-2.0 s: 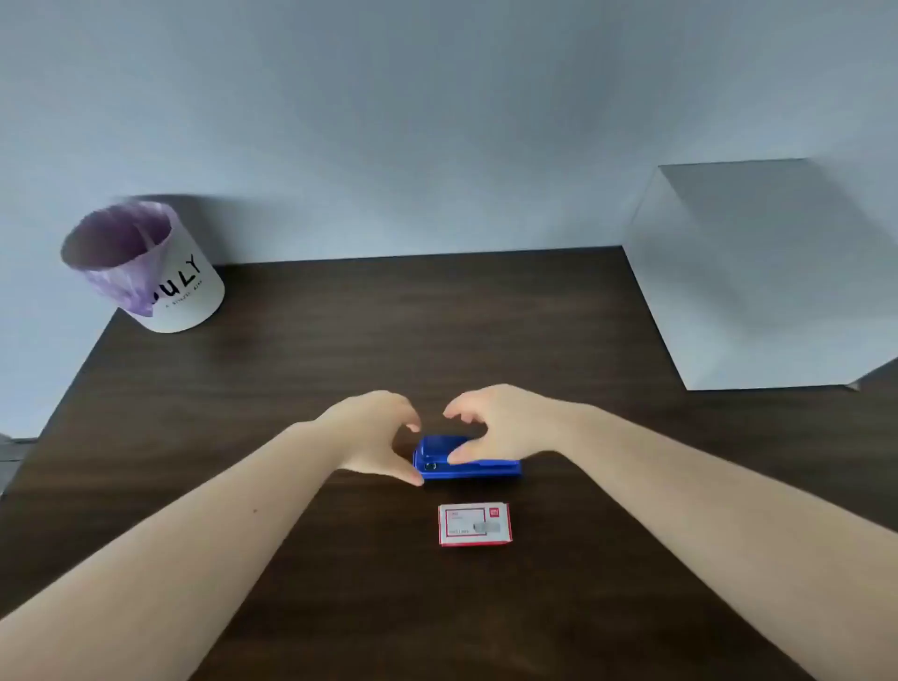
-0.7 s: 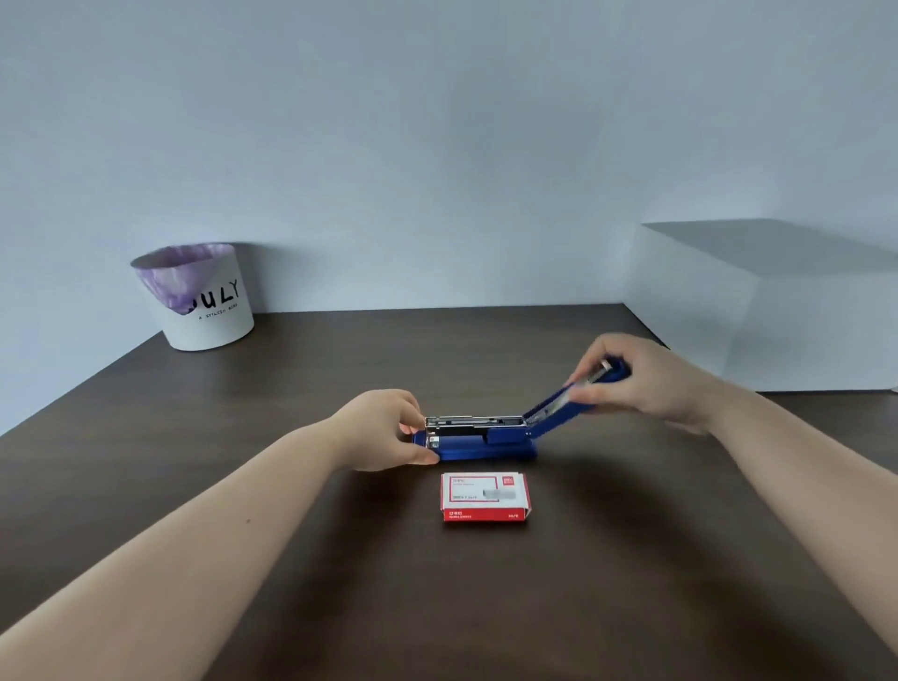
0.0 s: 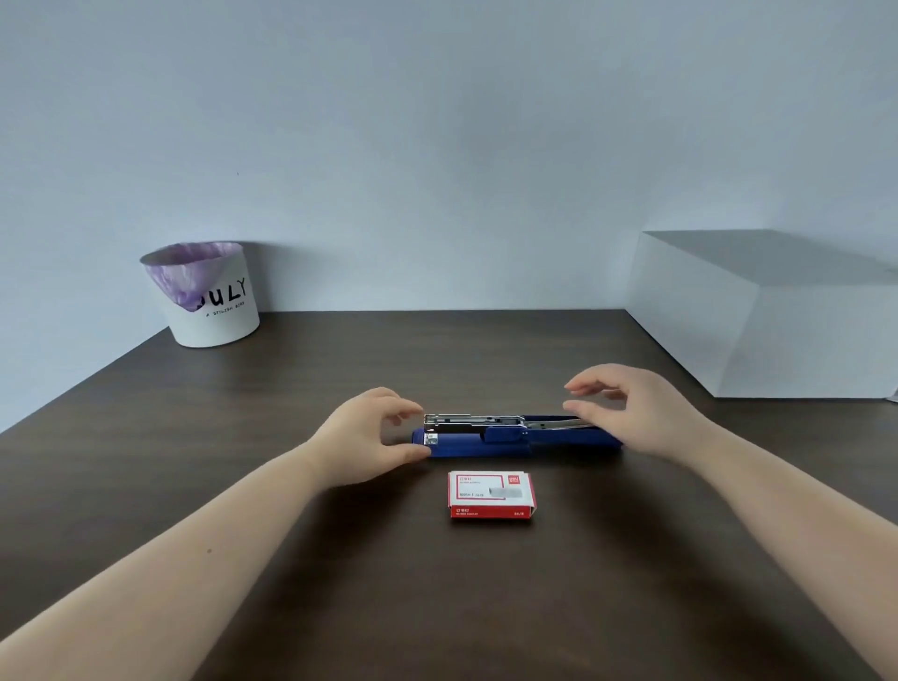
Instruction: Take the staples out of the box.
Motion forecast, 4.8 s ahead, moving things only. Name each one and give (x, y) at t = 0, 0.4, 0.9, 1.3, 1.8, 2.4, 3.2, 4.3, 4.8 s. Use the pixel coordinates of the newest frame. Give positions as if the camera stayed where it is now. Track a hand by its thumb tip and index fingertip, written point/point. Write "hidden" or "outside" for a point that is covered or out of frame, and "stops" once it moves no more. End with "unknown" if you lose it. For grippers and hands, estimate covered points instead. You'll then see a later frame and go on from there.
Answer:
red and white staple box: (491, 494) (489, 494) (474, 466) (466, 468) (466, 441) (468, 446) (459, 447) (477, 456) (480, 485)
silver strip of staples: hidden hidden hidden hidden hidden hidden (539, 417) (530, 442) (534, 434)
left hand: (429, 448)/(425, 415) (493, 524)/(488, 468) (471, 489)/(473, 456) (462, 495)/(462, 453) (461, 458)/(458, 414) (461, 468)/(458, 419) (452, 467)/(447, 424) (468, 482)/(463, 439) (476, 508)/(470, 465)
right hand: (565, 407)/(562, 391) (499, 491)/(500, 475) (518, 462)/(497, 445) (511, 478)/(518, 472) (531, 465)/(521, 460) (508, 475)/(502, 449) (536, 427)/(542, 410) (514, 446)/(511, 446) (526, 444)/(519, 429)

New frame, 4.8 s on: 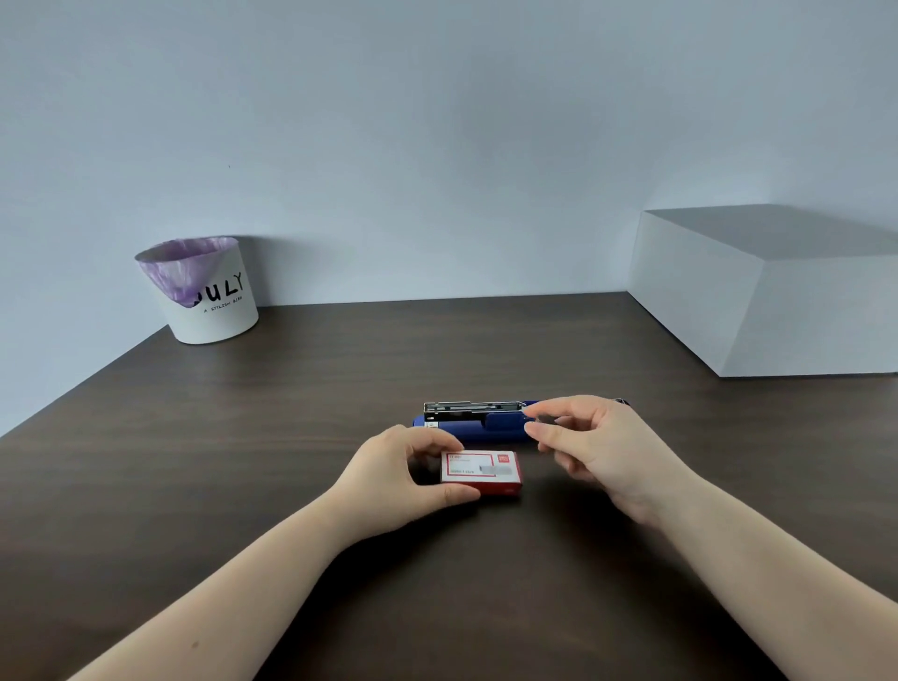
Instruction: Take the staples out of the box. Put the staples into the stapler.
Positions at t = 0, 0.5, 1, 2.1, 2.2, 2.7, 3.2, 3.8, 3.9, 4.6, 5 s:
blue stapler: (485, 421) (485, 421) (485, 421) (469, 424) (468, 424) (467, 426) (467, 427) (466, 431) (469, 426) (471, 424) (477, 423)
silver strip of staples: (535, 418) (535, 397) (530, 382) (469, 403) (468, 404) (466, 405) (463, 407) (459, 407) hidden hidden hidden
left hand: (477, 494)/(471, 452) (449, 447)/(446, 433) (420, 411)/(423, 408) (438, 432)/(437, 410) (438, 431)/(435, 411) (437, 434)/(434, 414) (436, 436)/(433, 415) stops
right hand: (527, 430)/(519, 415) (529, 401)/(509, 394) (521, 385)/(515, 378) (460, 401)/(455, 391) (459, 401)/(453, 393) (461, 406)/(454, 398) (457, 408)/(449, 403) (449, 421)/(440, 393) (451, 411)/(443, 373) (448, 405)/(449, 393) (562, 424)/(562, 407)

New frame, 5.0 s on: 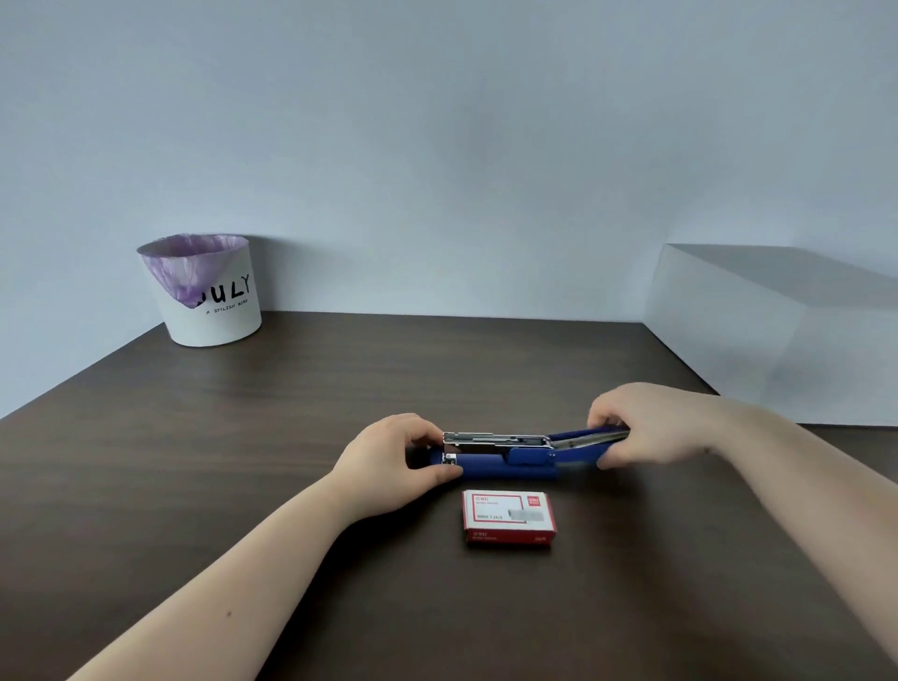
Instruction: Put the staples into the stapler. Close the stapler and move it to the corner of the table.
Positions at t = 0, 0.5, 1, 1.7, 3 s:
blue stapler: (502, 456) (505, 449) (497, 449) (586, 370) (647, 319)
left hand: (460, 468)/(448, 447) (462, 467)/(447, 449) (410, 439)/(435, 423) (500, 365)/(487, 378) (562, 351)/(548, 360)
right hand: (596, 464)/(595, 445) (490, 407)/(470, 352) (516, 456)/(514, 444) (598, 378)/(602, 367) (659, 331)/(664, 322)

